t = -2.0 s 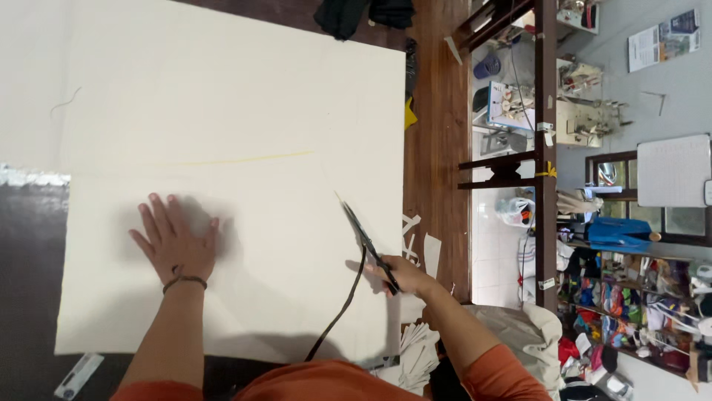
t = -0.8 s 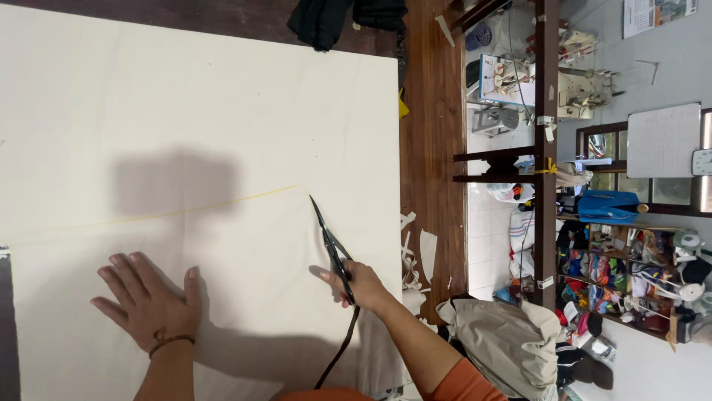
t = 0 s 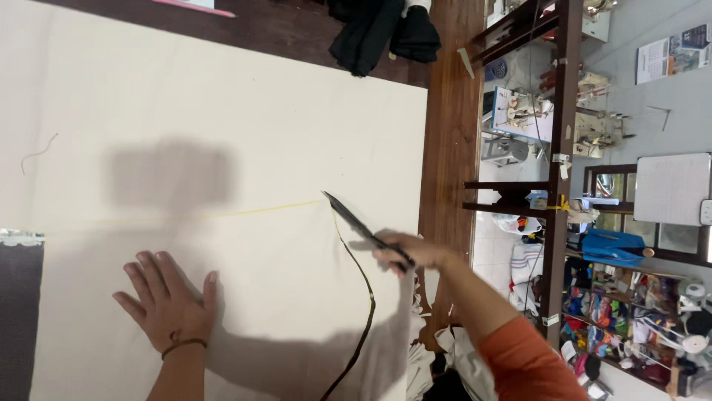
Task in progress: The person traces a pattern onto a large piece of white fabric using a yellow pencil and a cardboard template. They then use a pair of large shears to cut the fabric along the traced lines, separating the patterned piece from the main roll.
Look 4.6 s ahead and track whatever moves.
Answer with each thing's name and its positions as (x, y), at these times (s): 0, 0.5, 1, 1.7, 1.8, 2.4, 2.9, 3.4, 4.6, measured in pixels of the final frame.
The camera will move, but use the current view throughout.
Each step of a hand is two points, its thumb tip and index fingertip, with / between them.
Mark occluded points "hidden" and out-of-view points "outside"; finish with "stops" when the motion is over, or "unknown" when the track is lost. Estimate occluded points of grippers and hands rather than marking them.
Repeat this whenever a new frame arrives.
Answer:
large black shears: (367, 233) (362, 192) (344, 196) (311, 202) (300, 204) (272, 207) (243, 213) (225, 217) (166, 224)
left hand: (212, 273)/(157, 252) (210, 274)/(156, 253) (209, 275)/(169, 249) stops
right hand: (372, 253)/(370, 254) (388, 217)/(399, 199) (367, 224)/(379, 204) (327, 230)/(348, 210) (319, 236)/(339, 213) (287, 239)/(312, 218) (255, 247)/(284, 227) (234, 253)/(270, 226) (177, 261)/(217, 239)

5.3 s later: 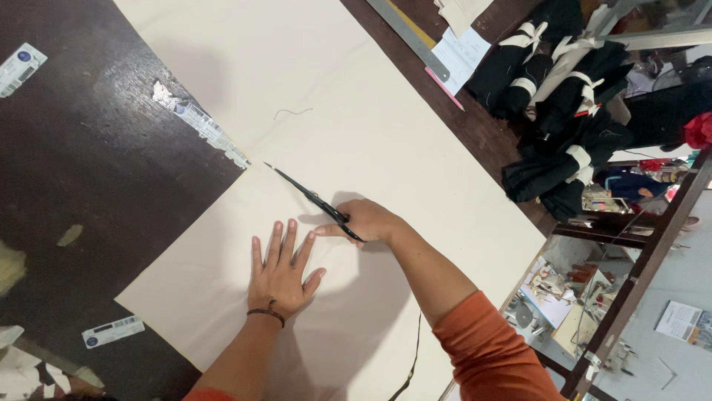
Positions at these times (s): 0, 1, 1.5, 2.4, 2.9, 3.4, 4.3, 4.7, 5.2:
large black shears: (318, 202) (317, 240) (196, 223) (215, 316) (282, 396) outside outside outside outside
white fabric pattern piece: (284, 306) (284, 306) (284, 306) (293, 307) (251, 276) (243, 290) (228, 364) (213, 346) (213, 344)
left hand: (324, 271)/(313, 233) (307, 264)/(304, 231) (228, 153)/(258, 150) (214, 242)/(237, 230) (160, 235)/(182, 210) (349, 350)/(354, 341) outside outside outside
right hand: (316, 236)/(343, 236) (302, 274)/(317, 294) (171, 232)/(152, 266) (168, 323)/(174, 357) outside outside outside outside outside

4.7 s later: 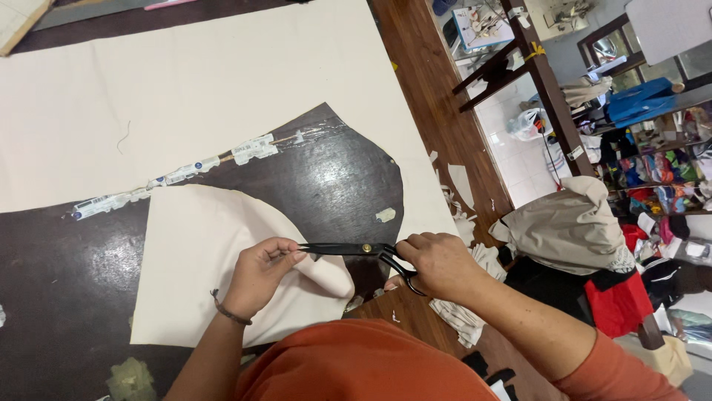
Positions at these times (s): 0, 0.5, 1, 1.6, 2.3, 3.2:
large black shears: (364, 248) (371, 258) (401, 225) (338, 226) (331, 202) (235, 323)
white fabric pattern piece: (228, 265) (233, 270) (249, 267) (214, 280) (119, 298) (164, 278)
left hand: (303, 254)/(302, 249) (310, 262)/(309, 257) (252, 237)/(240, 216) (128, 318)/(101, 333) outside (145, 307)/(155, 307)
right hand: (393, 279)/(408, 259) (423, 282)/(416, 270) (380, 258)/(399, 264) (361, 246)/(357, 240) (310, 207)/(325, 204) (244, 347)/(253, 334)

